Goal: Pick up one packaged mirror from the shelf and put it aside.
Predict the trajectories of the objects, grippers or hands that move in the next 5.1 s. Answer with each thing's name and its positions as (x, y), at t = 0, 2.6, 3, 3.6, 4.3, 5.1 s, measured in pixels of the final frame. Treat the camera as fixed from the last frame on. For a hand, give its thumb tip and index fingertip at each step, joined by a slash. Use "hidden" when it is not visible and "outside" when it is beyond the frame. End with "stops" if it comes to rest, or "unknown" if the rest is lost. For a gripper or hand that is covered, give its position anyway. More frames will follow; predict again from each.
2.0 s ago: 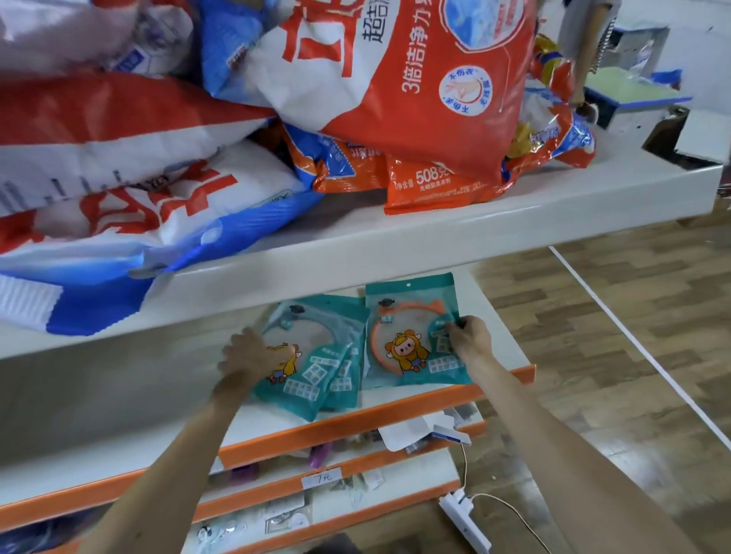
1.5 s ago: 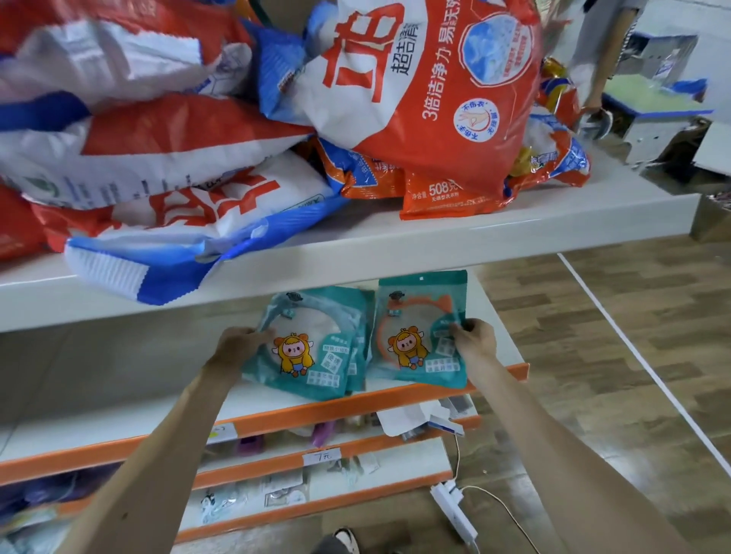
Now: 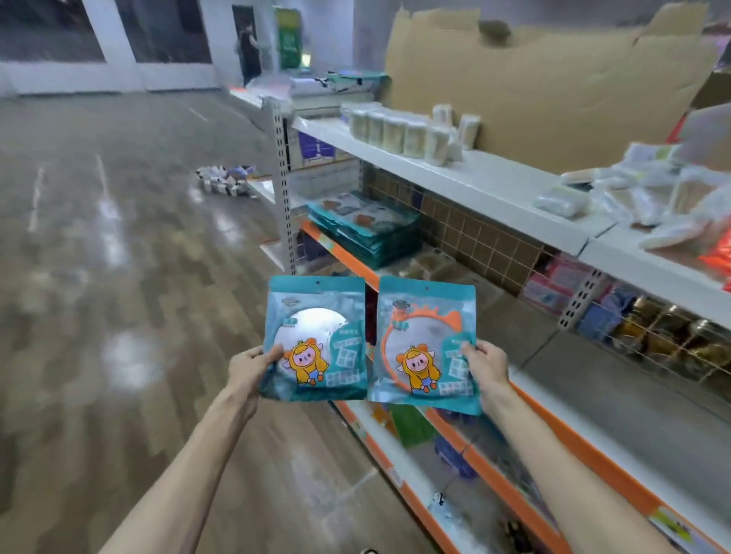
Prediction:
light-blue mirror in teal packet: (315, 338) hidden (322, 183) (312, 174) hidden hidden
orange mirror in teal packet: (426, 344) hidden (344, 189) (346, 189) hidden hidden

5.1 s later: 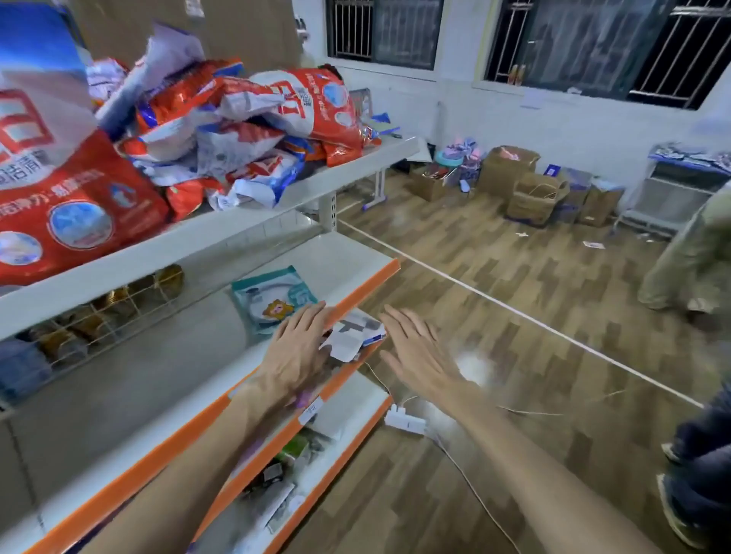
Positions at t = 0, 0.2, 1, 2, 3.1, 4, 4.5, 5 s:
gray mirror in teal packet: (274, 300) (274, 300) (274, 300) (284, 300) (276, 284) outside hidden hidden
left hand: (328, 345)/(330, 307) (333, 323)/(329, 291) (275, 296)/(265, 274) (286, 301)/(246, 315) (264, 296)/(256, 300) outside unknown
right hand: (384, 348)/(385, 311) (380, 317)/(375, 288) (330, 272)/(319, 252) (334, 273)/(326, 260) (330, 262)/(315, 237) (132, 540)/(88, 521) outside unknown

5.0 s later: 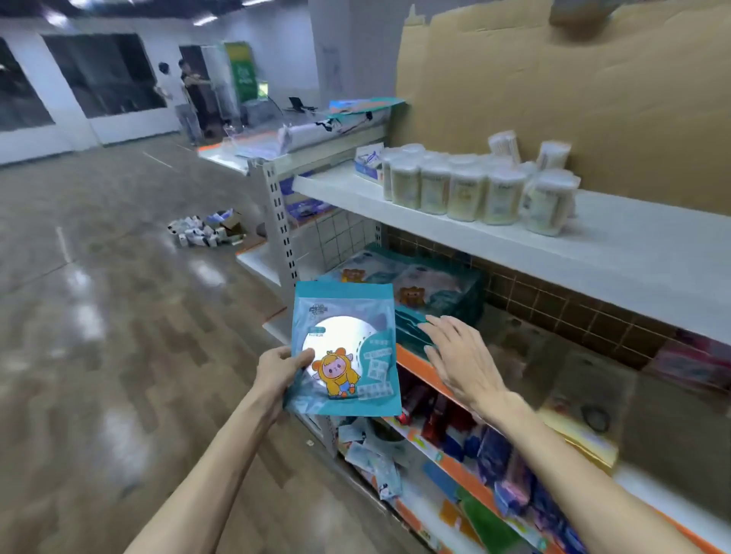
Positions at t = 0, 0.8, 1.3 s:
gray mirror in teal packet: (344, 348) (362, 277) (364, 268)
left hand: (315, 352)/(313, 357) (341, 277)/(336, 275) (344, 264)/(343, 264)
right hand: (430, 349)/(426, 331) (411, 303)/(414, 286) (398, 293)/(406, 282)

